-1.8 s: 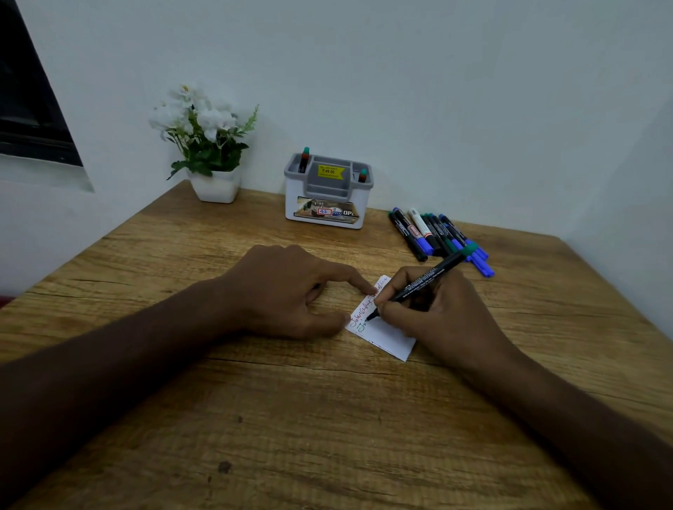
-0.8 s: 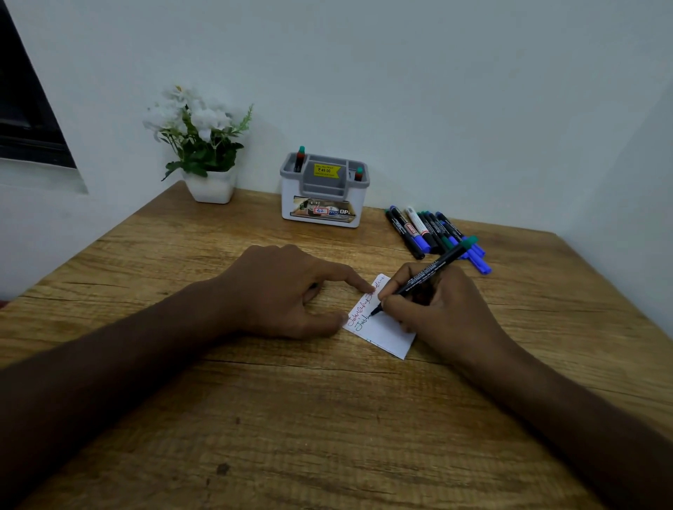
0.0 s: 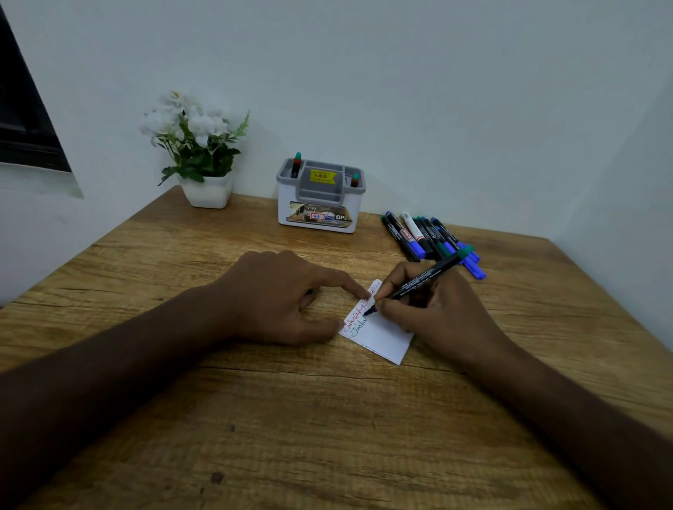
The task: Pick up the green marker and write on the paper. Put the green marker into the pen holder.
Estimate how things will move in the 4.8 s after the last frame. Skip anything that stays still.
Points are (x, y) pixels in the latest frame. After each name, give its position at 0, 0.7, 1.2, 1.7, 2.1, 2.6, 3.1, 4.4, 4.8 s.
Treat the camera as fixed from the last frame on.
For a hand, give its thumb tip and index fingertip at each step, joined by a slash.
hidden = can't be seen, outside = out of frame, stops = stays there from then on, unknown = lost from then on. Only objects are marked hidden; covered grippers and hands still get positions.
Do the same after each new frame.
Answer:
green marker: (420, 281) (424, 276) (423, 281) (420, 275) (411, 275) (397, 279) (372, 249) hidden (356, 178)
folded white paper: (377, 329) (378, 328) (378, 328) (380, 328) (380, 328) (380, 328) (380, 328) (380, 328) (394, 322)
green marker cap: hidden hidden hidden (321, 261) (330, 270) (353, 277) hidden hidden hidden
left hand: (347, 318)/(372, 279) (349, 317)/(372, 279) (348, 318)/(370, 275) (321, 268)/(345, 258) (328, 277)/(352, 265) (350, 283)/(368, 275) (353, 258)/(362, 243) (363, 174)/(353, 166) (367, 325)/(377, 295)
right hand: (379, 302)/(378, 302) (384, 294)/(384, 295) (380, 300)/(379, 298) (398, 275)/(390, 272) (397, 273)/(395, 273) (380, 280)/(377, 271) (364, 289)/(374, 264) (371, 286)/(371, 285) (405, 263)/(395, 252)

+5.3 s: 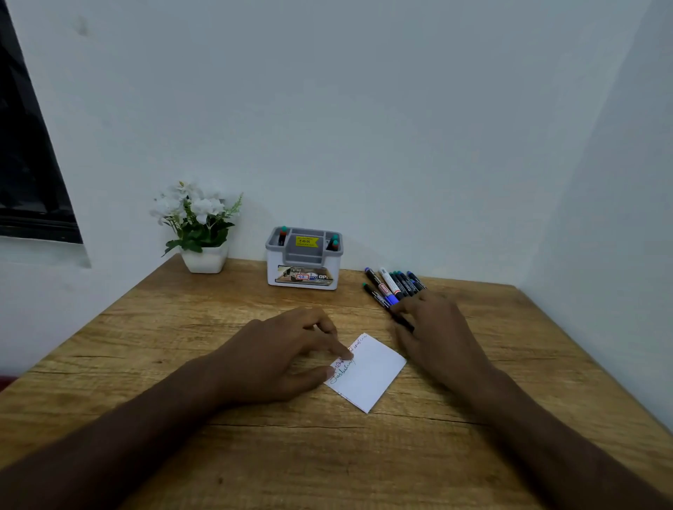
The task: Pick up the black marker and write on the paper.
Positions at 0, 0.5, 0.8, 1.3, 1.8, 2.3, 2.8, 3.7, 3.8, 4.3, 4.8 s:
black marker: (386, 305) (389, 319) (390, 288) (380, 328) (386, 324) (410, 314) (389, 314) (394, 321) (390, 322) (393, 317) (395, 316)
black marker cap: hidden hidden hidden (341, 347) (344, 337) (341, 332) (329, 319) stops
left hand: (336, 369)/(356, 351) (339, 374)/(356, 361) (353, 387)/(354, 369) (355, 356)/(352, 345) (341, 343)/(333, 347) (353, 382)/(340, 349) (353, 384)/(338, 340) (350, 383)/(333, 345) stops
right hand: (392, 324)/(390, 310) (414, 329)/(409, 321) (412, 313)/(410, 311) (360, 338)/(354, 330) (372, 322)/(368, 332) (384, 316)/(371, 329) (356, 334)/(358, 336) (358, 340)/(358, 342) (356, 341)/(356, 343) (360, 335)/(359, 334) (363, 333)/(362, 332)

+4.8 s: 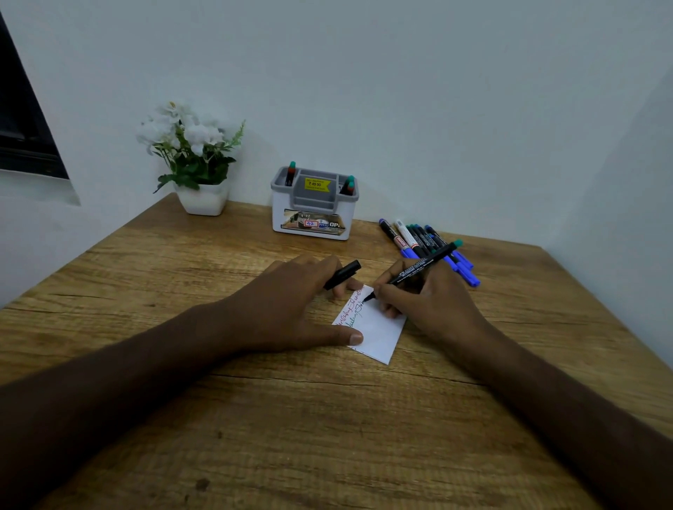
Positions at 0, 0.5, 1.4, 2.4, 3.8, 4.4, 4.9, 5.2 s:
black marker: (414, 270) (415, 269) (418, 265) (440, 257) (383, 284) (398, 159) (292, 149) (287, 167)
black marker cap: (343, 274) (340, 275) (341, 276) (343, 279) (344, 294) (359, 178) hidden hidden
left hand: (365, 340)/(345, 295) (359, 336)/(343, 293) (359, 336)/(345, 294) (360, 336)/(339, 303) (354, 334)/(336, 307) (353, 330)/(363, 293) stops
right hand: (380, 287)/(379, 285) (382, 285)/(380, 285) (383, 280)/(382, 278) (401, 261)/(393, 259) (365, 279)/(366, 285) (407, 157)/(397, 152) (288, 150)/(303, 156) (324, 128)/(323, 137)

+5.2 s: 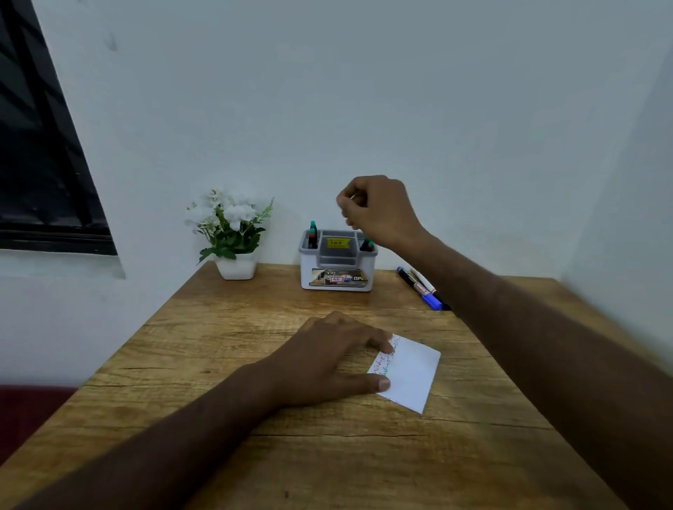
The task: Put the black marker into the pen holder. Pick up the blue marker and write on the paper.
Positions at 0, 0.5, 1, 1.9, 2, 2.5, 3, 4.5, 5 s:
blue marker: hidden hidden (434, 304) (427, 293) (426, 292) (446, 331) (423, 325) (424, 336) (422, 338)
folded white paper: (405, 372) (405, 372) (406, 371) (406, 371) (406, 370) (407, 374) (390, 374) stops
blue marker cap: hidden hidden hidden hidden hidden (400, 340) (386, 338) (360, 329) (360, 329)
thick blue-capped marker: (420, 288) (417, 284) (390, 292) stops
white marker with black cap: (425, 283) (427, 282) (399, 291) stops
left hand: (389, 383)/(393, 347) (389, 382)/(396, 344) (389, 382)/(398, 343) (392, 380)/(402, 353) (392, 380)/(403, 350) (391, 380)/(393, 334) (387, 347)/(380, 343) (374, 368)/(361, 353) (372, 370)/(363, 355)
right hand: (344, 200)/(343, 207) (425, 290)/(446, 281) (430, 276)/(428, 270) (434, 297)/(432, 295) (435, 297)/(435, 289) (410, 342)/(413, 332) (405, 333)/(391, 327) (399, 359)/(392, 356) (392, 357)/(389, 359)

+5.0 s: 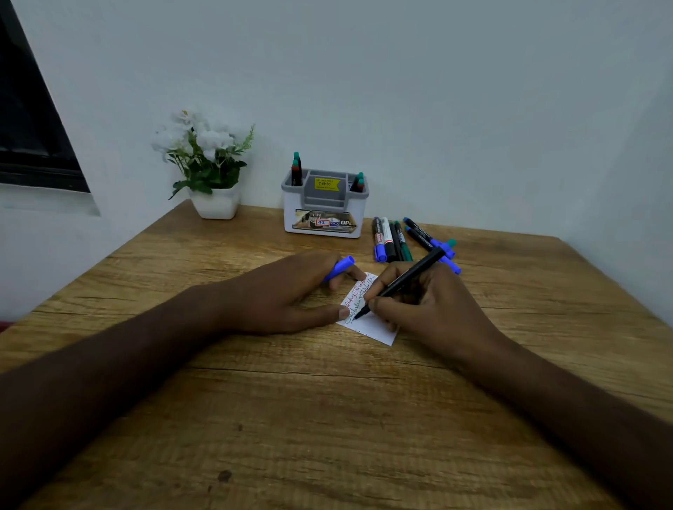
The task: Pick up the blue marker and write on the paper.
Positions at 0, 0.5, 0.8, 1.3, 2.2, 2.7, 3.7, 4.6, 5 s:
blue marker: (406, 279) (409, 278) (406, 277) (412, 274) (413, 272) (414, 270) (419, 265) (437, 251) (435, 254)
left hand: (349, 312)/(340, 296) (353, 309)/(356, 293) (351, 310)/(353, 293) (353, 310)/(355, 294) (354, 311)/(350, 298) (355, 310)/(363, 296) (350, 308)/(346, 292) (351, 309)/(344, 296) (353, 286)/(354, 279)
right hand: (371, 298)/(367, 299) (377, 301)/(373, 303) (375, 297)/(370, 295) (379, 295)/(375, 295) (380, 292)/(379, 298) (380, 288)/(378, 293) (386, 283)/(383, 286) (398, 266)/(392, 265) (411, 259)/(398, 258)

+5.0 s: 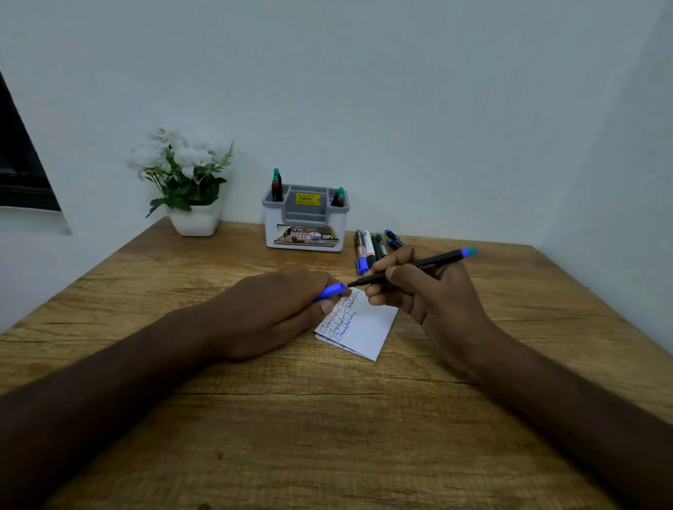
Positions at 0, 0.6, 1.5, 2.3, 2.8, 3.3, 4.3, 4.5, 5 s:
blue marker: (413, 267) (383, 279) (357, 143) (347, 191) stops
blue marker: (393, 245) (393, 245) (393, 245) (414, 256) (433, 245) (408, 272) (425, 286) (419, 276) (408, 280)
folded white paper: (357, 325) (357, 325) (362, 326) (366, 327) (370, 327) (361, 337) stops
blue marker cap: (331, 291) (339, 295) (342, 173) hidden hidden hidden hidden hidden hidden
blue marker cap: hidden hidden (429, 268) (425, 269) (443, 288) (358, 292) (335, 287) stops
left hand: (335, 301)/(336, 293) (335, 302)/(340, 304) (337, 329)/(356, 302) (338, 330)/(357, 302) (337, 332)/(362, 298) (349, 298)/(340, 316) (351, 342)/(342, 301) (352, 345)/(341, 308) (353, 342)/(330, 317)
right hand: (392, 272)/(378, 272) (356, 287)/(353, 281) (363, 146)/(361, 146) (414, 271)/(410, 266) (413, 266)/(406, 266) (374, 281)/(358, 282) (386, 303)/(378, 299) (381, 302)/(378, 301) (376, 310)/(374, 306)

